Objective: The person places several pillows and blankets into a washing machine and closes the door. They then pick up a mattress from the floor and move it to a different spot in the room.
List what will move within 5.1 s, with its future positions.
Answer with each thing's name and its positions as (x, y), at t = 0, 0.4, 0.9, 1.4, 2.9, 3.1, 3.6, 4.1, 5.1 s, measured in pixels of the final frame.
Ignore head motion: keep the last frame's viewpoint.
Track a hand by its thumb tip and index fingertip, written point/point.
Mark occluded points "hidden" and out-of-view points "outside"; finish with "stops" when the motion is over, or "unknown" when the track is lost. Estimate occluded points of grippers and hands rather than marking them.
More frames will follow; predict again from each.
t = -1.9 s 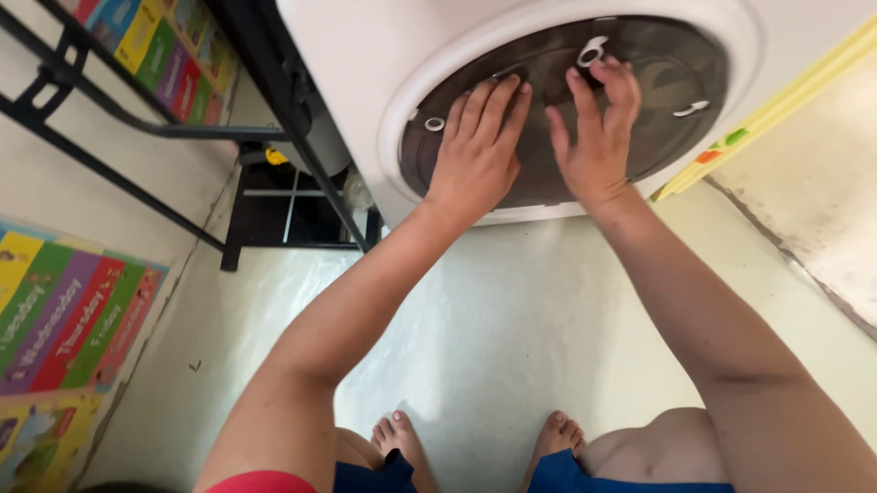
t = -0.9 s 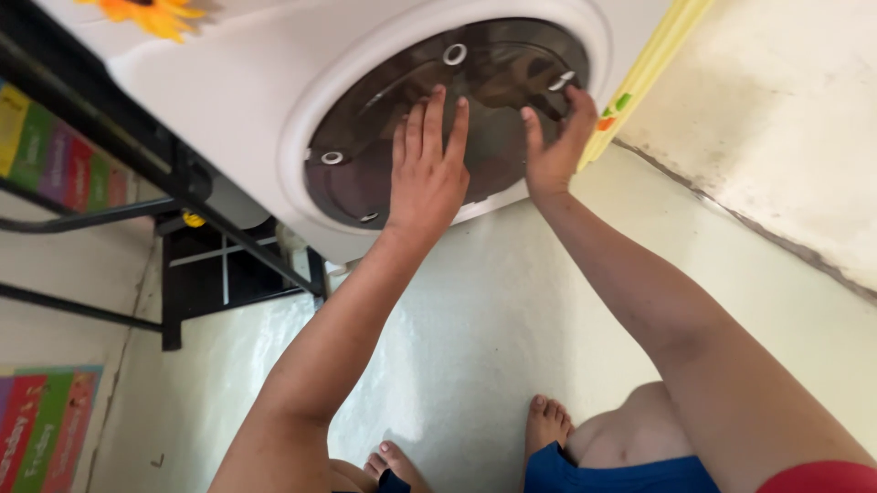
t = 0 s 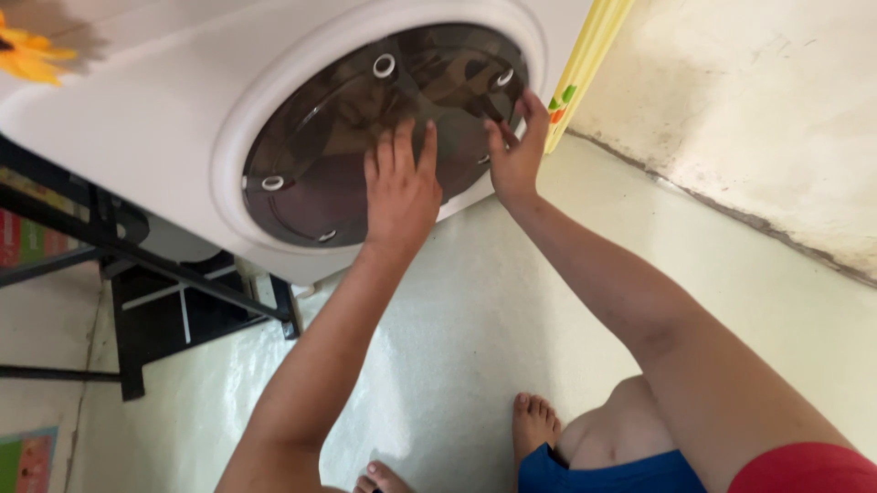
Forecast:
left hand: (425, 173)/(424, 126) (426, 183)/(419, 138) (411, 208)/(402, 181) (334, 237)/(330, 263) outside/(799, 472) unknown
right hand: (486, 126)/(522, 95) (469, 175)/(478, 172) (448, 183)/(467, 174) (381, 216)/(384, 211) outside unknown

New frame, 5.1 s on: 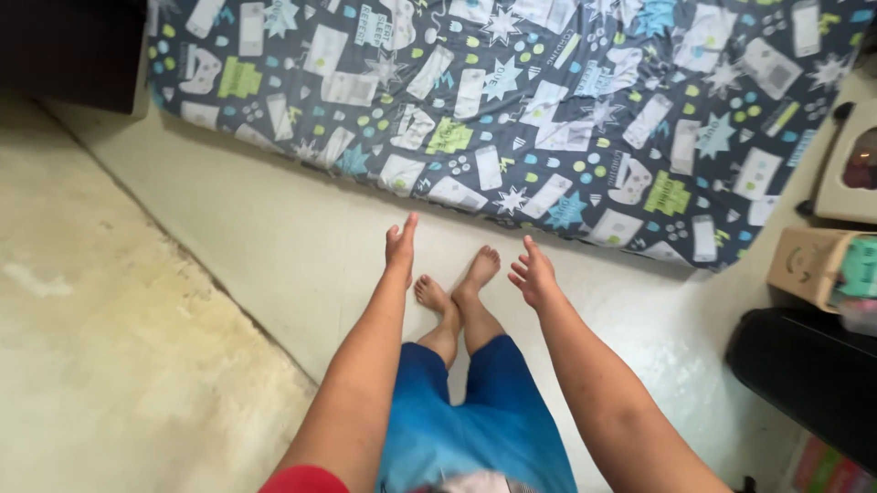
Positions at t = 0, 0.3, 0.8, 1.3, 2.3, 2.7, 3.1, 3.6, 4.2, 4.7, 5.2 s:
mattress with gray patterned sheet: (493, 89) (493, 89) (458, 132) (460, 123) (454, 88) (472, 164) (513, 147) (578, 161) (680, 215) (759, 234) (767, 226)
left hand: (413, 214)/(400, 224) (416, 189)/(405, 207) (409, 169)/(412, 186) (408, 167)/(415, 171) (408, 183)/(413, 173) (420, 237)/(424, 226) (445, 223)/(453, 212) (515, 255)/(499, 244) (746, 328)/(759, 331) (848, 338)/(869, 336) outside
right hand: (531, 234)/(532, 242) (515, 211)/(517, 224) (509, 191)/(501, 205) (511, 193)/(499, 191) (508, 201)/(507, 191) (521, 258)/(522, 250) (541, 298)/(550, 293) (656, 289)/(699, 300) (759, 328)/(790, 341) outside outside

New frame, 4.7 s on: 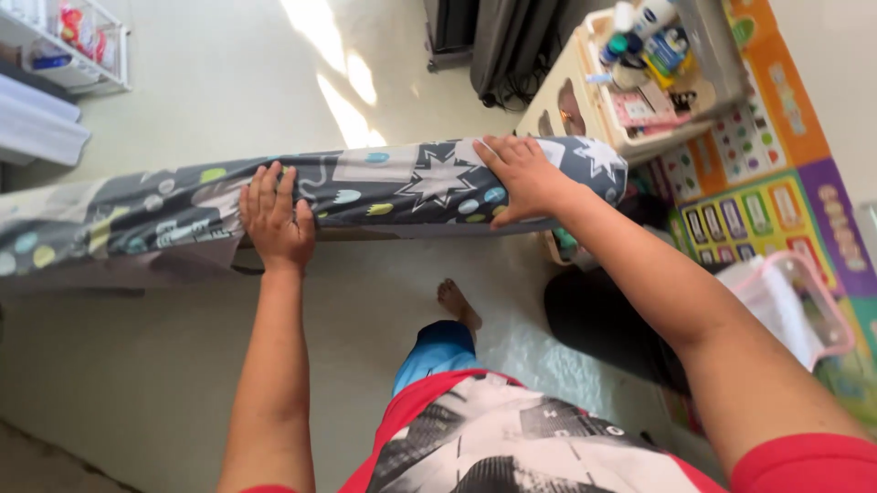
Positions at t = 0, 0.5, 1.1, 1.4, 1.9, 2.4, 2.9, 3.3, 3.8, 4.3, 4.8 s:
mattress with gray patterned sheet: (247, 216) (218, 177) (103, 161) outside outside outside outside outside outside outside outside
left hand: (305, 202)/(294, 170) (373, 175)/(317, 170) (375, 188)/(295, 198) outside unknown
right hand: (496, 227)/(478, 141) (485, 185)/(479, 132) (343, 192)/(331, 173) outside unknown

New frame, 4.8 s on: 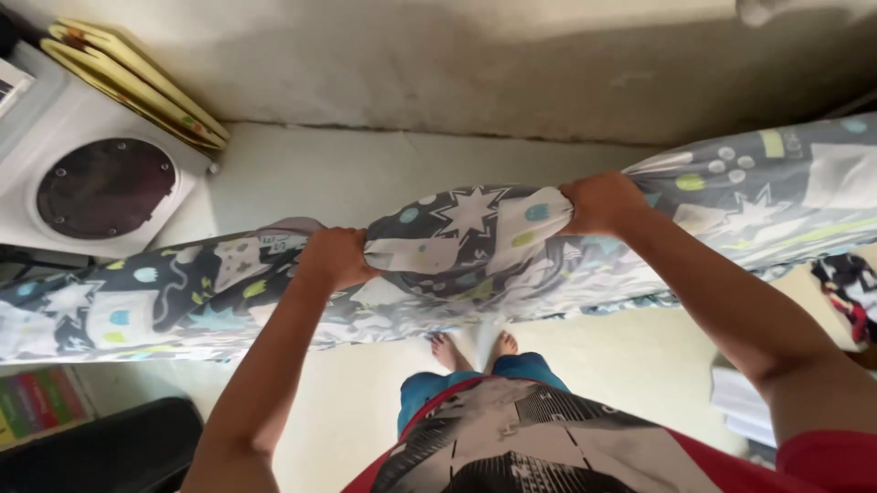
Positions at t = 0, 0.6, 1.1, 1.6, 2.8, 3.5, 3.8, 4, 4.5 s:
mattress with gray patterned sheet: (452, 260) (471, 253) (459, 246) (417, 261) (403, 272) stops
left hand: (383, 269)/(357, 246) (379, 266)/(350, 237) (370, 255)/(350, 230) (372, 273)/(346, 235) (314, 367)/(282, 333) (420, 462)/(433, 436) outside outside outside
right hand: (551, 231)/(563, 197) (554, 224)/(565, 194) (556, 233)/(563, 200) (543, 230)/(552, 191) (405, 344)/(402, 304) outside outside outside outside

